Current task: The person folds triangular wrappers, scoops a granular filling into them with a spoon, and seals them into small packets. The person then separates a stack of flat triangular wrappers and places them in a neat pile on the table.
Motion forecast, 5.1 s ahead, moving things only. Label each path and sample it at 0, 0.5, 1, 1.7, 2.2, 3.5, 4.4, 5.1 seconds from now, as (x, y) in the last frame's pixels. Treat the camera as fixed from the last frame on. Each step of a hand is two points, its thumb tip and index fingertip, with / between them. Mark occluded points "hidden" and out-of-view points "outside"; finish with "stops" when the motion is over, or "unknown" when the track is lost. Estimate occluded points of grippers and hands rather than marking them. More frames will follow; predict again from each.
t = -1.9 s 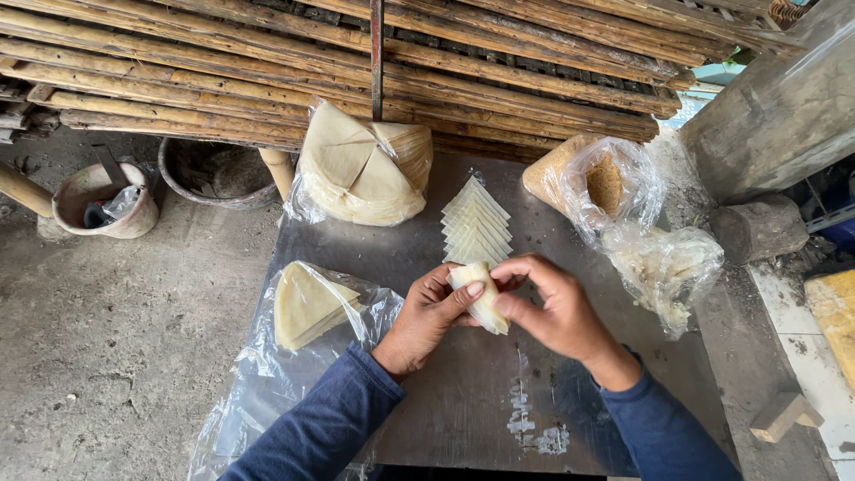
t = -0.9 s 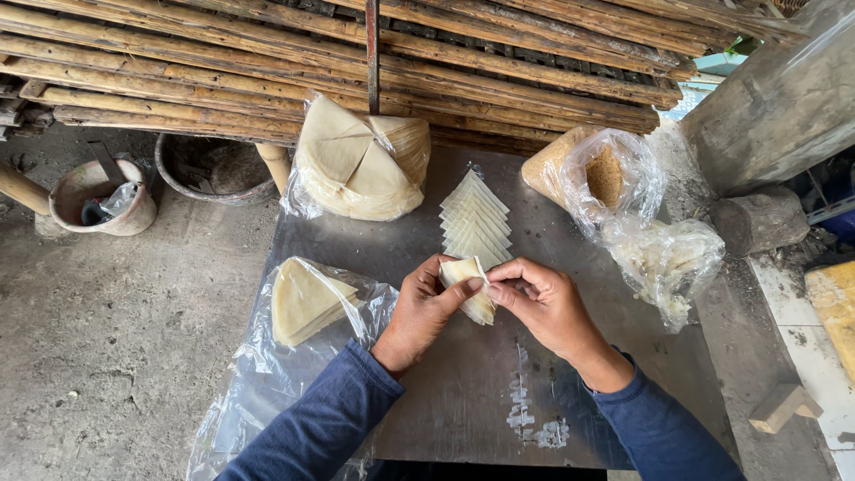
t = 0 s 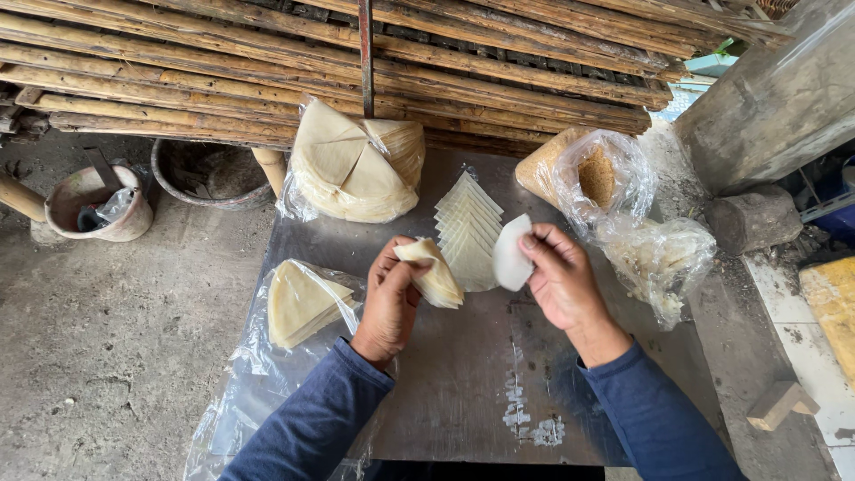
small stack of triangular wrappers: (432, 273) (405, 255) (408, 258) (447, 272) (455, 279) (428, 258) (413, 256) (413, 255)
single triangular wrapper: (512, 253) (463, 266) (468, 268) hidden hidden (476, 282) (476, 282) hidden
single triangular wrapper: hidden hidden hidden hidden (471, 267) (525, 232) (508, 243) (465, 279)
left hand: (422, 263)/(420, 253) (391, 247)/(391, 235) (397, 249)/(395, 239) (447, 264)/(445, 255) (464, 275)/(461, 267) (421, 244)/(419, 234) (409, 239)/(406, 231) (407, 240)/(404, 230)
right hand: (528, 241)/(525, 236) (475, 270)/(470, 258) (468, 298)/(458, 282) (487, 282)/(484, 256) (477, 289)/(475, 279) (542, 231)/(540, 226) (514, 232)/(511, 231) (479, 306)/(471, 288)

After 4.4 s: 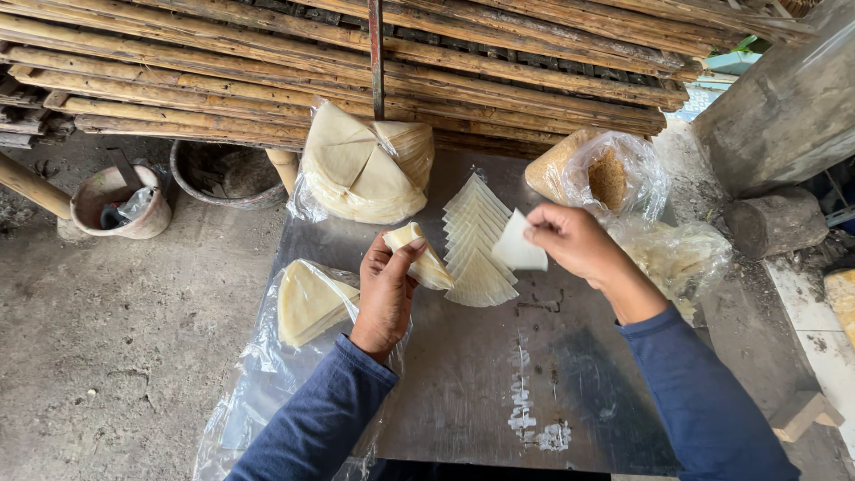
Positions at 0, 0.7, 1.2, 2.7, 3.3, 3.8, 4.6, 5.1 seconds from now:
small stack of triangular wrappers: (421, 258) (421, 257) (421, 257) (428, 260) (428, 262) (436, 266) (479, 292) (475, 295)
single triangular wrapper: (518, 244) (473, 282) (477, 284) (475, 294) (478, 294) (475, 299) hidden hidden
left hand: (416, 241)/(414, 233) (415, 242)/(412, 232) (418, 241)/(413, 235) (418, 239)/(420, 234) (421, 241)/(421, 240) (431, 247)/(430, 243) (477, 285)/(483, 276) (475, 286)/(480, 282)
right hand: (524, 234)/(521, 233) (488, 308)/(480, 290) (478, 315)/(475, 299) (492, 296)/(487, 281) (485, 321)/(479, 305) (474, 327)/(477, 309) (504, 294)/(500, 283) (504, 295)/(496, 286)

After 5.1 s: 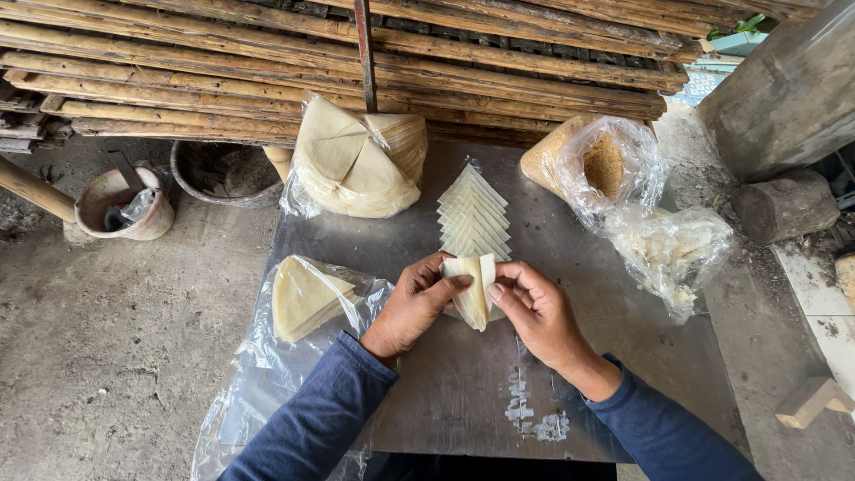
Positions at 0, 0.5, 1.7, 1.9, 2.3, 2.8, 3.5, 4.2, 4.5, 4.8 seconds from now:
small stack of triangular wrappers: (466, 289) (446, 266) (423, 255) (423, 256) (424, 256) (459, 277) (469, 287) (470, 290) (467, 288) (468, 282)
single triangular wrapper: (488, 275) (530, 237) (473, 296) (474, 296) (475, 297) (471, 320) stops
left hand: (466, 279)/(472, 276) (427, 256)/(434, 248) (409, 244)/(414, 231) (410, 243)/(416, 232) (411, 244)/(417, 232) (454, 270)/(458, 265) (481, 294)/(481, 276) (476, 285)/(478, 276) (474, 281)/(476, 274) (477, 291)/(477, 271)
right hand: (495, 288)/(487, 280) (553, 237)/(549, 233) (480, 328)/(473, 310) (479, 332)/(472, 314) (477, 334)/(472, 316) (491, 303)/(495, 276) (494, 300)/(493, 284) (500, 287)/(495, 284) (488, 304)/(489, 286) (492, 297)/(492, 292)

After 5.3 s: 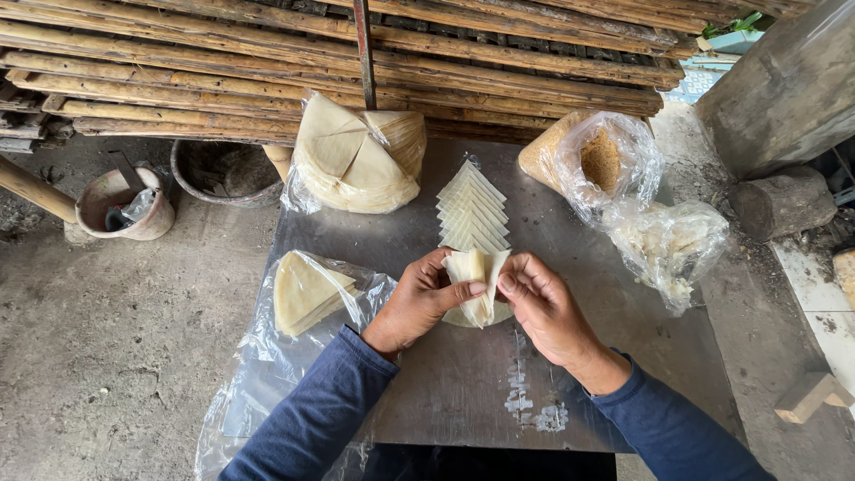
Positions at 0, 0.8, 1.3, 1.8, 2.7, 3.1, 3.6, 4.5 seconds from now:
small stack of triangular wrappers: (469, 282) (412, 244) (411, 244) (415, 247) (472, 288) (474, 289) (433, 260) (416, 248)
single triangular wrapper: (496, 273) (525, 229) (461, 302) (467, 309) (476, 325) (476, 325) (476, 325) hidden
single triangular wrapper: hidden hidden hidden hidden hidden hidden (521, 245) (463, 318)
left hand: (479, 287)/(479, 269) (406, 230)/(407, 221) (408, 232)/(409, 223) (413, 233)/(414, 226) (479, 287)/(482, 276) (483, 296)/(485, 281) (433, 248)/(430, 240) (413, 233)/(406, 228)
right hand: (502, 283)/(495, 278) (527, 244)/(526, 235) (478, 326)/(467, 305) (466, 343)/(462, 324) (496, 298)/(493, 283) (501, 296)/(499, 297) (553, 241)/(545, 232) (481, 336)/(471, 315)

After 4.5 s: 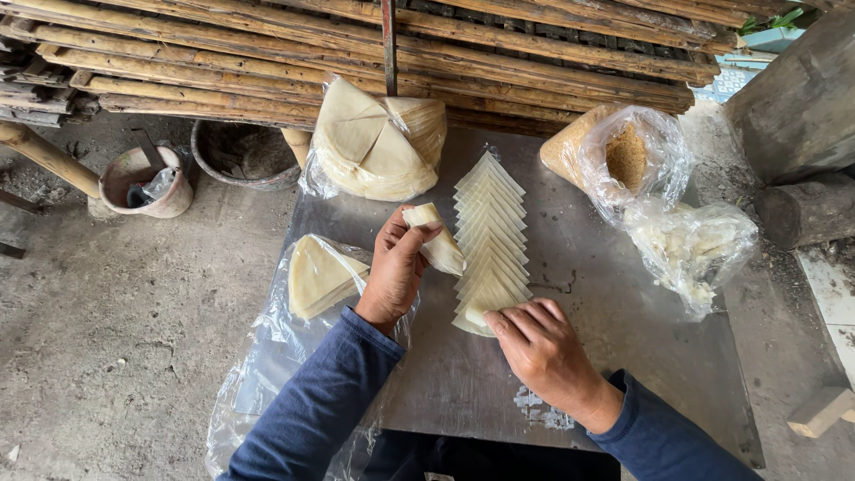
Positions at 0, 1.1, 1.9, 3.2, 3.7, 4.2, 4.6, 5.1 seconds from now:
small stack of triangular wrappers: (436, 239) (461, 259) (457, 246) (458, 245) (494, 262) (491, 280) (480, 269) (459, 249)
single triangular wrapper: hidden hidden (549, 249) (487, 331) (487, 331) (487, 331) (487, 331) hidden
single triangular wrapper: hidden hidden hidden hidden hidden hidden (528, 264) (481, 331)
left hand: (433, 224)/(427, 219) (471, 254)/(467, 247) (457, 237)/(457, 231) (455, 234)/(458, 228) (485, 270)/(500, 258) (495, 278)/(489, 277) (482, 260)/(478, 260) (455, 233)/(442, 242)
right hand: (497, 331)/(489, 311) (514, 298)/(520, 269) (563, 252)/(558, 244) (495, 322)/(495, 308) (502, 282)/(512, 255) (503, 290)/(498, 277) (536, 267)/(529, 264) (503, 345)/(495, 327)

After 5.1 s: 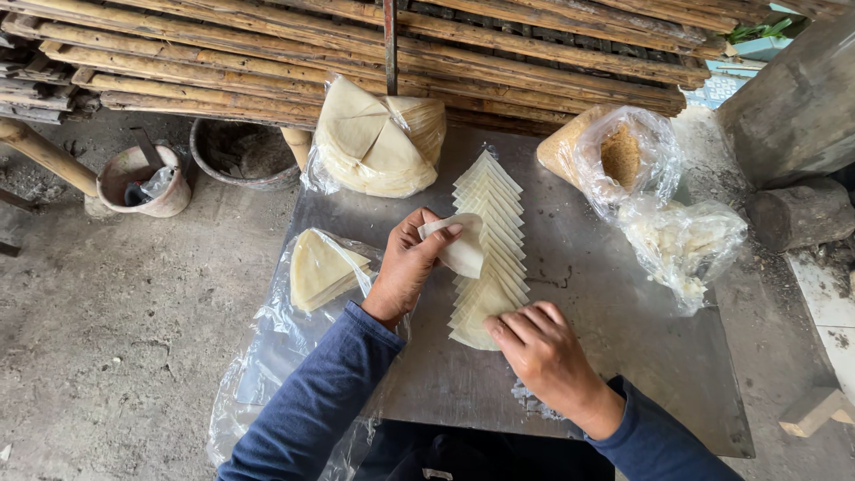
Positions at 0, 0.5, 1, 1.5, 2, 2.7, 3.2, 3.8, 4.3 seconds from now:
small stack of triangular wrappers: (458, 243) (458, 248) (463, 253) (488, 274) hidden hidden hidden hidden hidden
single triangular wrapper: (480, 325) (481, 331) (475, 341) (483, 344) (483, 344) hidden hidden hidden hidden
single triangular wrapper: hidden hidden hidden hidden (508, 268) (480, 337) (486, 339) (496, 332) (498, 350)
left hand: (454, 227)/(441, 237) (454, 231)/(443, 239) (461, 238)/(454, 244) (478, 255)/(492, 260) (459, 234)/(490, 269) (432, 214)/(445, 228) (426, 364)/(421, 353) (491, 377)/(485, 342) (488, 376)/(482, 340)
right hand: (502, 337)/(493, 320) (483, 357)/(479, 343) (479, 378)/(481, 347) (476, 296)/(493, 265) (512, 278)/(506, 273) (502, 339)/(495, 324) (499, 376)/(489, 350) (502, 380)/(496, 355) (707, 288)/(702, 265)

